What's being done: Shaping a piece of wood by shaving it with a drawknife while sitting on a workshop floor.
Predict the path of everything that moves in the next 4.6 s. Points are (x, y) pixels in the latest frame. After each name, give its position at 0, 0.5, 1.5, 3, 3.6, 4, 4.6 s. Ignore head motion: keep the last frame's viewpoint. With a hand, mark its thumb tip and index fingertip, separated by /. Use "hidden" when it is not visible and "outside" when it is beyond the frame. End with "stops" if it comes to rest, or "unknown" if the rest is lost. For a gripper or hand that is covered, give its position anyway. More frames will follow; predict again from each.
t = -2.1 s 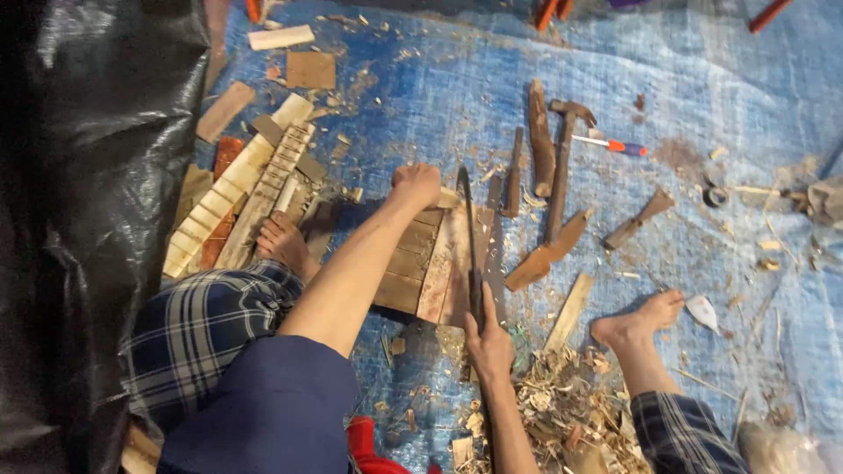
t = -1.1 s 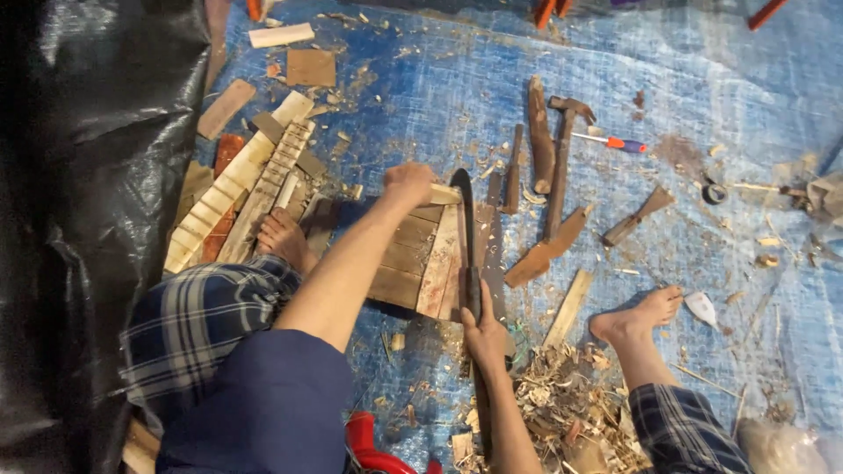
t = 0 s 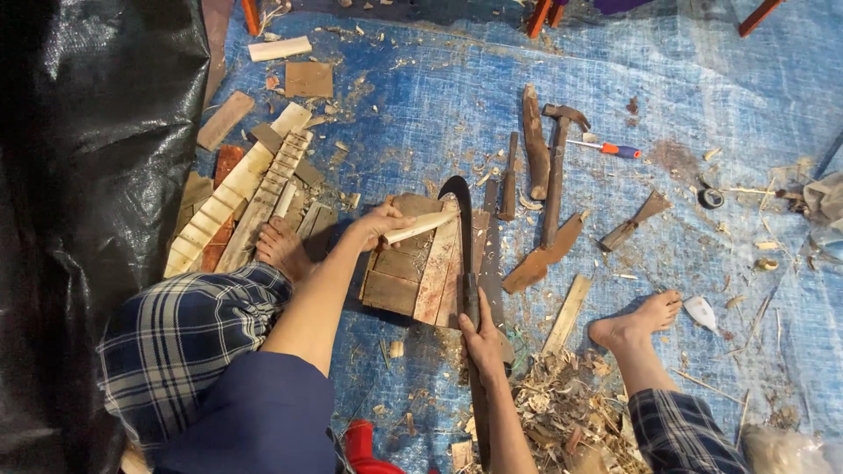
pale tapered wood piece: (416, 225) (415, 221) (427, 203) (429, 203) (422, 207) stops
left hand: (414, 220)/(402, 219) (399, 246)/(405, 211) (423, 209)/(424, 203) (422, 211)/(418, 200) (408, 214)/(413, 214) (409, 213)/(411, 212) (405, 215)/(399, 205)
right hand: (462, 315)/(479, 291) (463, 315)/(480, 292) (468, 317)/(483, 286) (469, 321)/(483, 290) (460, 302)/(478, 272) (464, 317)/(478, 286) (465, 318)/(480, 288)

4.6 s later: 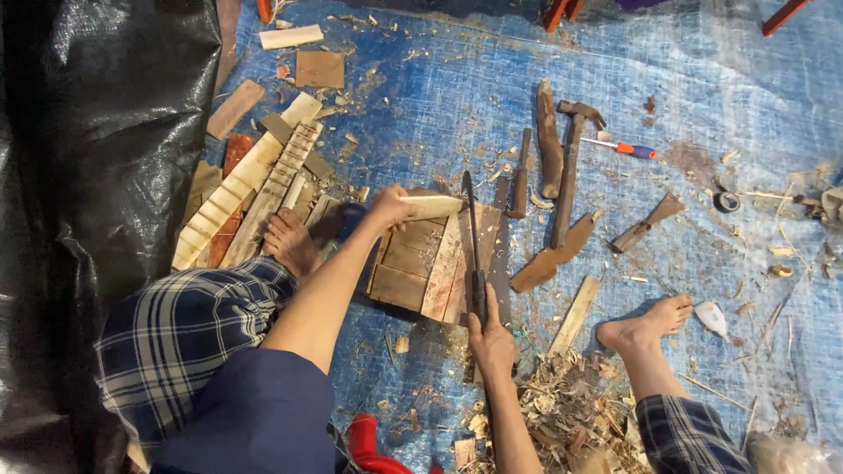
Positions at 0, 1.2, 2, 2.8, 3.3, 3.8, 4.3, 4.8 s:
left hand: (415, 211)/(409, 200) (426, 198)/(428, 191) (432, 192)/(436, 187) (432, 199)/(433, 198) (426, 198)/(430, 197) (418, 200)/(424, 197) (421, 203)/(422, 199) (416, 218)/(407, 200)

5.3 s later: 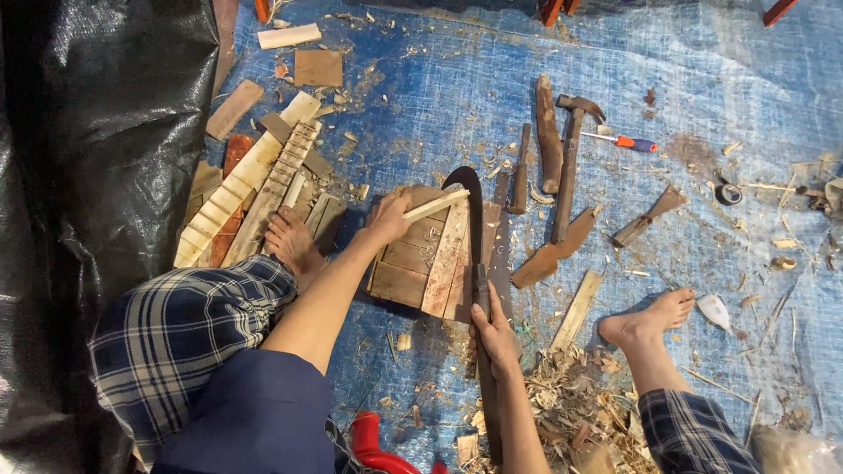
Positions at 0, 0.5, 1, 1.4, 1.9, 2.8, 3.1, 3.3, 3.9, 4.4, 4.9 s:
long-handled hooked knife: (479, 275) (479, 275) (480, 273) (481, 267) (486, 257) (490, 252) (489, 274) (495, 254) (484, 267) stops
pale tapered wood piece: (428, 207) (422, 203) (429, 193) stops
left hand: (408, 221)/(407, 212) (427, 227)/(416, 199) (426, 201)/(421, 205) (433, 197)/(428, 200) (431, 198)/(424, 204) (423, 196)/(418, 203) (430, 202)/(421, 209) (427, 201)/(423, 207) stops
right hand: (474, 306)/(486, 285) (472, 307)/(484, 285) (473, 308)/(490, 278) (472, 298)/(491, 270) (474, 296)/(495, 261) (484, 291)/(505, 258) (482, 306)/(496, 278) (484, 296)/(503, 262) (477, 303)/(494, 271) stops

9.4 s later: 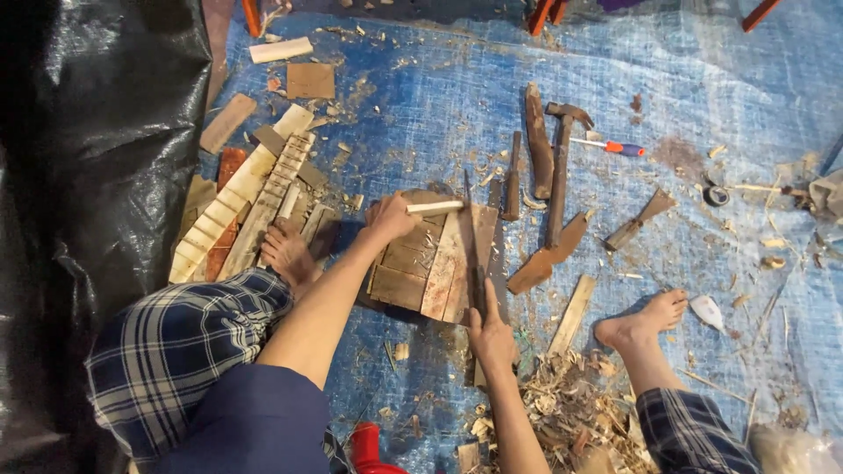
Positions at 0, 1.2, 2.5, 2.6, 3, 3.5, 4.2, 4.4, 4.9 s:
pale tapered wood piece: (424, 208) (405, 207) (448, 218) (445, 221) (399, 203) (426, 184) (438, 179) stops
left hand: (419, 217)/(406, 208) (387, 196)/(386, 187) (461, 217)/(443, 213) (460, 216)/(443, 203) (418, 190)/(401, 191) (433, 173)/(425, 172) (443, 171)/(438, 166) (445, 171)/(441, 170) (441, 171)/(441, 173)
right hand: (470, 311)/(486, 279) (464, 312)/(488, 289) (491, 259)/(475, 280) (508, 258)/(493, 279) (455, 320)/(490, 295) (471, 320)/(492, 290) stops

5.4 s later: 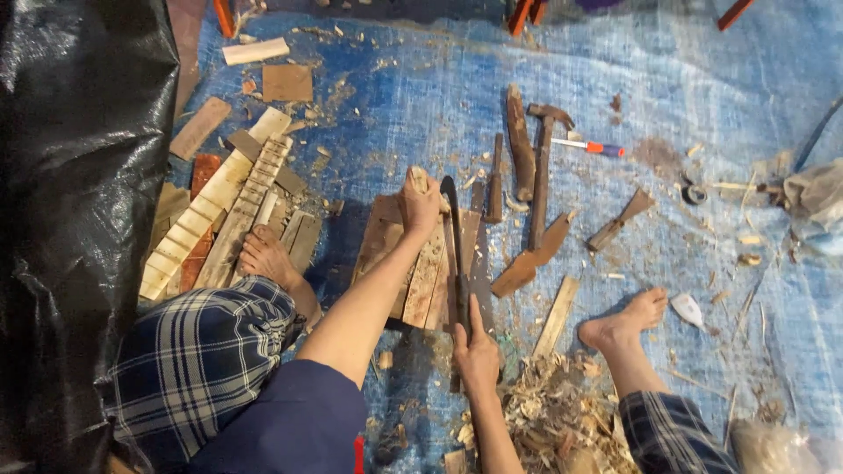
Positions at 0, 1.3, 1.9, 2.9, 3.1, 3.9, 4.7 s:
long-handled hooked knife: (462, 286) (457, 278) (458, 279) (455, 275) (463, 265) (457, 277) (456, 272)
pale tapered wood piece: (423, 184) (422, 190) (424, 193) (418, 210) (419, 214) (424, 208) (418, 203)
left hand: (430, 177)/(428, 179) (434, 183)/(431, 184) (436, 191)/(431, 188) (436, 205)/(432, 204) (434, 208)/(431, 208) (435, 209)/(433, 209) (431, 197)/(425, 200)
right hand: (460, 330)/(474, 297) (456, 325)/(471, 291) (455, 323)/(472, 290) (450, 317)/(465, 286) (456, 309)/(474, 277) (447, 315)/(465, 283) (455, 317)/(467, 284)

